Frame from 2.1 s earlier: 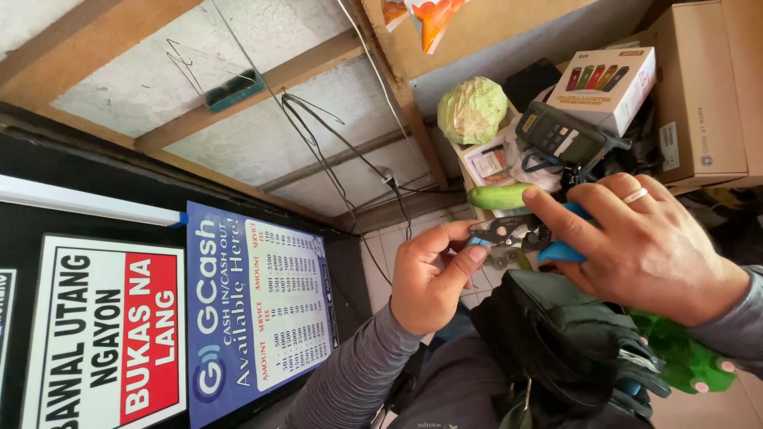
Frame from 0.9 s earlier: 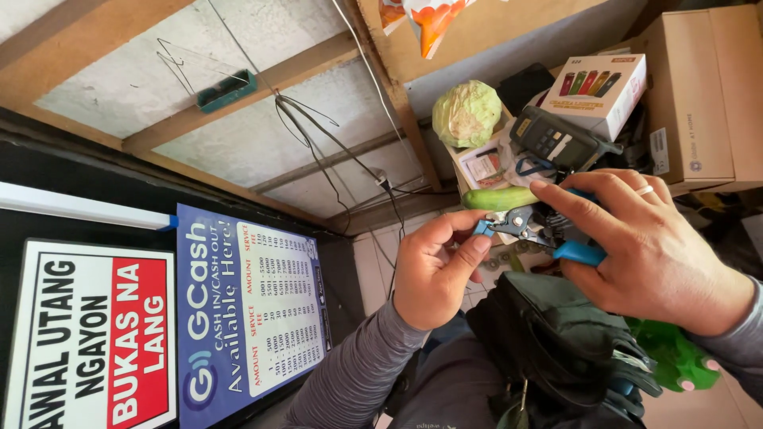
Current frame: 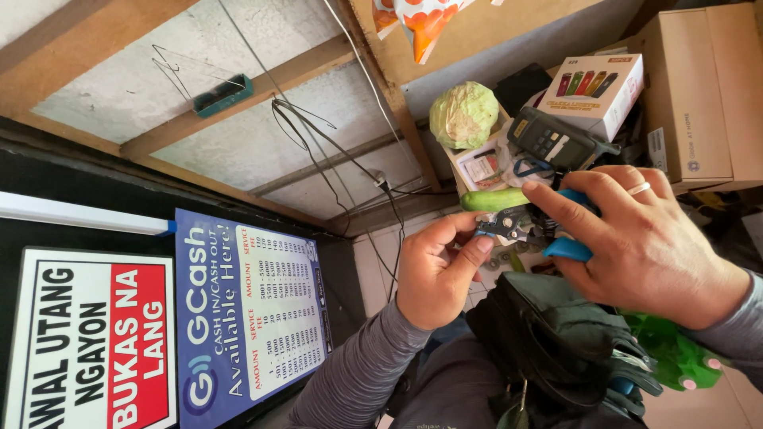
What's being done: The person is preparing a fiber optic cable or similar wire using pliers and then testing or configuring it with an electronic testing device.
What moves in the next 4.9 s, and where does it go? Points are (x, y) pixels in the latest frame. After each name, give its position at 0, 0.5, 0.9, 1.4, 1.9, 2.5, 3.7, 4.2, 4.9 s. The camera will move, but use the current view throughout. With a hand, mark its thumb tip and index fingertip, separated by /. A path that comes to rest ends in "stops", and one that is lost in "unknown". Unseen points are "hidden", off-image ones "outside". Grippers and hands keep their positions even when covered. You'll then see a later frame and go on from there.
blue-handled stripping pliers: (533, 225) (735, 58) (602, 178) (536, 185) (538, 175) (542, 168) stops
light blue fiber holder: (484, 231) (485, 225) (479, 221) (458, 221) (448, 229) (483, 233) (528, 225) (458, 292) (450, 242)
black fiber cleaver: hidden (557, 208) (557, 208) (557, 208) (557, 208) (557, 208) (551, 201) (499, 233) (467, 209)
thin black fiber cable with blue boot: (389, 269) (386, 275) (383, 271) (357, 278) (373, 260) (398, 263) (411, 231) (341, 266) (337, 266)
left hand: (487, 239)/(491, 224) (487, 236)/(493, 217) (480, 230)/(486, 214) (460, 228)/(459, 213) (450, 232)/(448, 222) (484, 237)/(483, 227) (523, 232)/(505, 189) (463, 308)/(478, 228) (446, 250)/(426, 234)
right hand: (559, 255)/(530, 182) (703, 156)/(705, 109) (619, 183)/(600, 169) (534, 210)/(540, 179) (555, 182)/(557, 165) (606, 222)/(607, 225) (553, 243)/(551, 179) (521, 280)/(507, 204) (492, 250)/(478, 183)

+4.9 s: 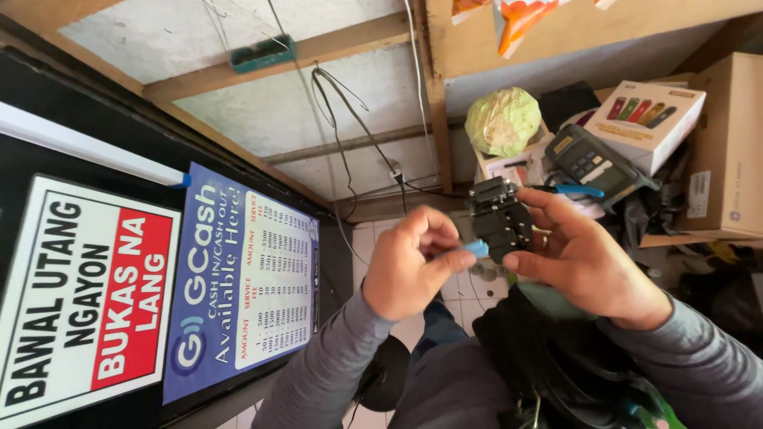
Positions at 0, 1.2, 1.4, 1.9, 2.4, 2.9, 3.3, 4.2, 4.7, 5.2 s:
light blue fiber holder: (475, 249) (504, 250) (500, 246) (478, 242) (425, 225) (392, 217) (415, 214) (431, 217) (436, 222) (427, 230)
black fiber cleaver: (501, 219) (518, 229) (538, 220) (513, 218) (449, 206) (412, 195) (435, 192) (457, 203) (463, 209) (458, 219)
thin black fiber cable with blue boot: (354, 253) (371, 256) (373, 240) (382, 255) (347, 242) (324, 238) (339, 234) (347, 239) (348, 241) (344, 246)
left hand: (469, 257)/(451, 236) (507, 266)/(484, 169) (517, 282)/(491, 226) (482, 247)/(463, 222) (424, 227)/(411, 216) (393, 216)/(377, 209) (417, 214)/(402, 204) (434, 221)/(425, 212) (440, 225)/(430, 215) (435, 230)/(424, 220)
right hand: (515, 264)/(512, 194) (506, 258)/(523, 194) (521, 252)/(557, 178) (499, 245)/(539, 168) (483, 263)/(505, 170) (484, 221)/(494, 169) (466, 241)/(460, 186) (477, 238)/(479, 192) (509, 167)/(474, 170) (486, 197)/(460, 182)

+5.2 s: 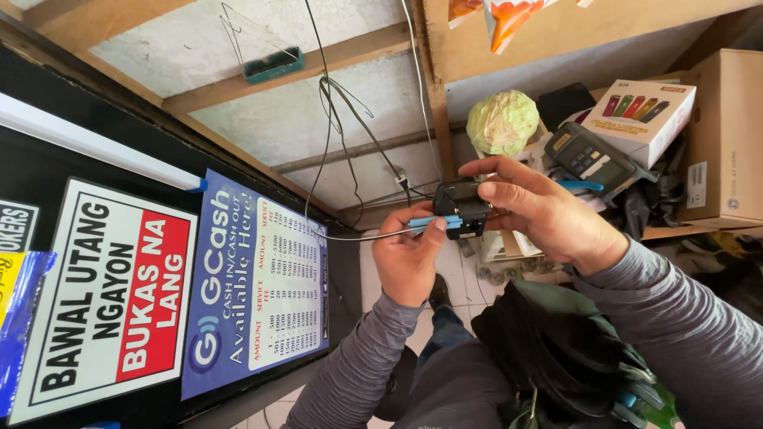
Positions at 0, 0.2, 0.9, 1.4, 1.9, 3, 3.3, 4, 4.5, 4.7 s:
light blue fiber holder: (434, 223) (432, 222) (427, 220) (439, 220) (442, 221) (437, 222) (433, 221) (433, 222) (450, 226) (450, 221)
black fiber cleaver: (463, 207) (462, 207) (465, 211) (468, 205) (477, 199) (470, 208) (472, 212) (472, 218) (481, 213) (478, 207)
thin black fiber cable with blue boot: (355, 240) (354, 240) (356, 238) (359, 239) (362, 242) (361, 233) (362, 232) (366, 228) (371, 229) (372, 223)
left hand: (441, 223)/(430, 214) (442, 222)/(432, 210) (444, 219)/(438, 207) (446, 219)/(442, 209) (450, 225)/(445, 212) (448, 221)/(443, 211) (450, 221)/(447, 211) stops
right hand: (489, 185)/(464, 175) (483, 194)/(462, 174) (484, 235)/(462, 178) (501, 202)/(468, 176) (468, 220)/(472, 175) (495, 212)/(474, 181) (493, 240)/(473, 186) (497, 237)/(476, 185) (507, 227)/(483, 183) (526, 191)/(490, 180)

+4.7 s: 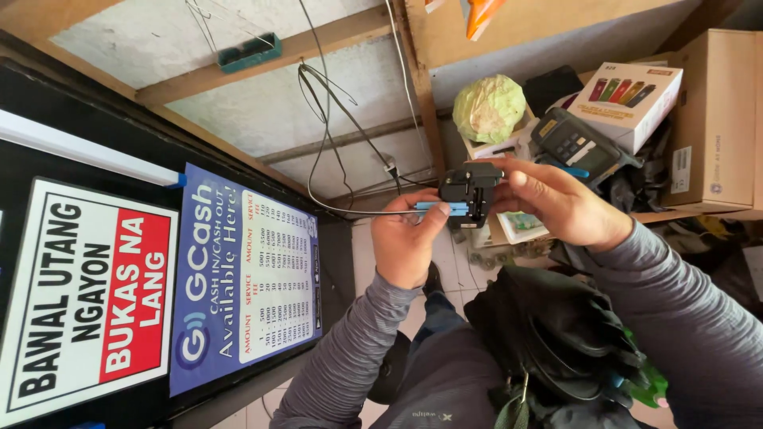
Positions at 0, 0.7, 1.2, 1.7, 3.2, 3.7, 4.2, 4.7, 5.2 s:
light blue fiber holder: (440, 209) (428, 203) (426, 212) (436, 230) (459, 197) (505, 188) (605, 172) (601, 356) hidden
black fiber cleaver: (469, 193) (454, 188) (526, 181) (620, 218) (496, 161) (509, 155) stops
thin black fiber cable with blue boot: (360, 212) (349, 205) (355, 206) (380, 229) (405, 207) (448, 202) (525, 216) (470, 244) (544, 231)
left hand: (444, 207)/(440, 199) (429, 202)/(426, 195) (418, 210)/(422, 203) (420, 225)/(424, 225) (443, 197)/(447, 200) (485, 200)/(495, 208) (521, 227)/(514, 227) (569, 305)/(552, 295) (561, 255)/(539, 252)
right hand: (517, 175)/(480, 165) (511, 208)/(468, 164) (573, 162)/(527, 155) (654, 224)/(637, 187) (491, 176)/(506, 152) (503, 200)/(499, 184) (601, 187)/(590, 170) (612, 380)/(588, 340) (610, 372)/(599, 352)

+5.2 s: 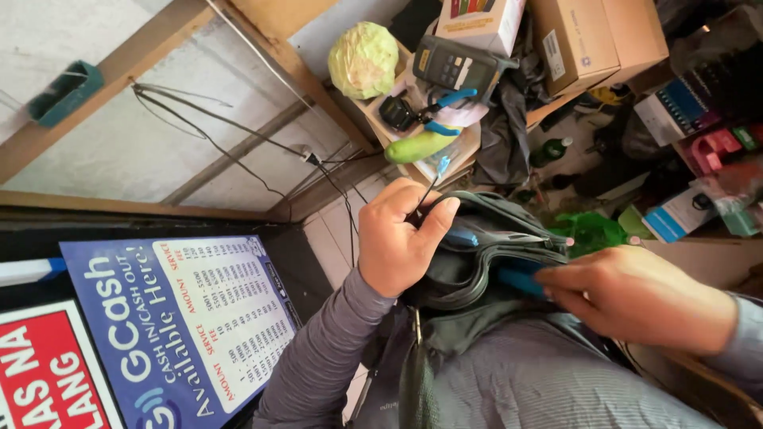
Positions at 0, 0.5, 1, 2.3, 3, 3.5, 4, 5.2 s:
thin black fiber cable with blue boot: (432, 185) (455, 201) (442, 204) (425, 197) (373, 220) (367, 200) (380, 187) (367, 204)
green fiber connector: hidden hidden hidden hidden hidden hidden (457, 171) (407, 189)
left hand: (455, 203)/(436, 208) (472, 217)/(447, 224) (468, 221)/(451, 224) (460, 216)/(446, 219) (383, 229)/(392, 223) (392, 203)/(386, 207) (406, 187)/(401, 190) (408, 193)/(407, 181)
right hand: (552, 290)/(538, 274) (489, 263)/(505, 250) (470, 275)/(477, 256) (543, 287)/(532, 268) (466, 157)/(463, 153) (465, 158)/(464, 152) (481, 172)/(478, 164) (453, 189)/(450, 198)

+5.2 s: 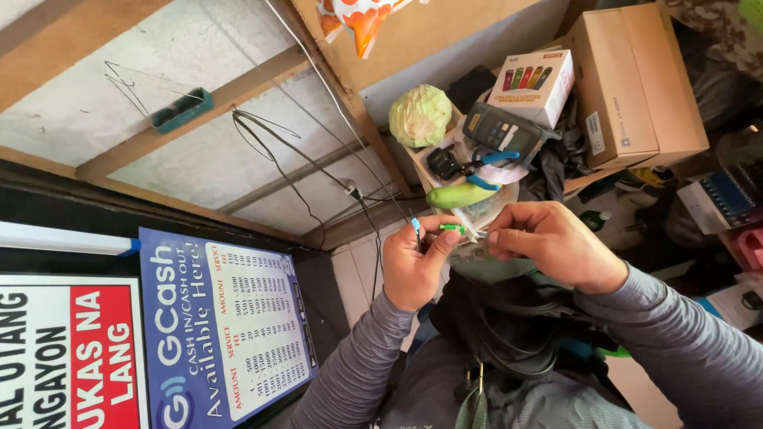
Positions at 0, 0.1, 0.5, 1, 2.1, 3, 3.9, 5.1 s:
thin black fiber cable with blue boot: (417, 236) (418, 237) (415, 235) (403, 237) (429, 242) (466, 185) (439, 215) (414, 242)
green fiber connector: (454, 229) (454, 230) (450, 228) (428, 226) (425, 210) (410, 210) (384, 238) (381, 258)
left hand: (457, 232)/(456, 222) (456, 234)/(455, 223) (447, 231)/(448, 224) (433, 228)/(434, 222) (421, 221)/(429, 214) (390, 220)/(392, 206) (380, 248)/(365, 235) (386, 268)/(362, 254)
right hand: (497, 236)/(493, 243) (499, 236)/(493, 243) (486, 238)/(473, 207) (460, 234)/(452, 196) (445, 222)/(434, 205) (470, 202)/(464, 197) (450, 220)/(450, 206) (436, 253)/(420, 233)

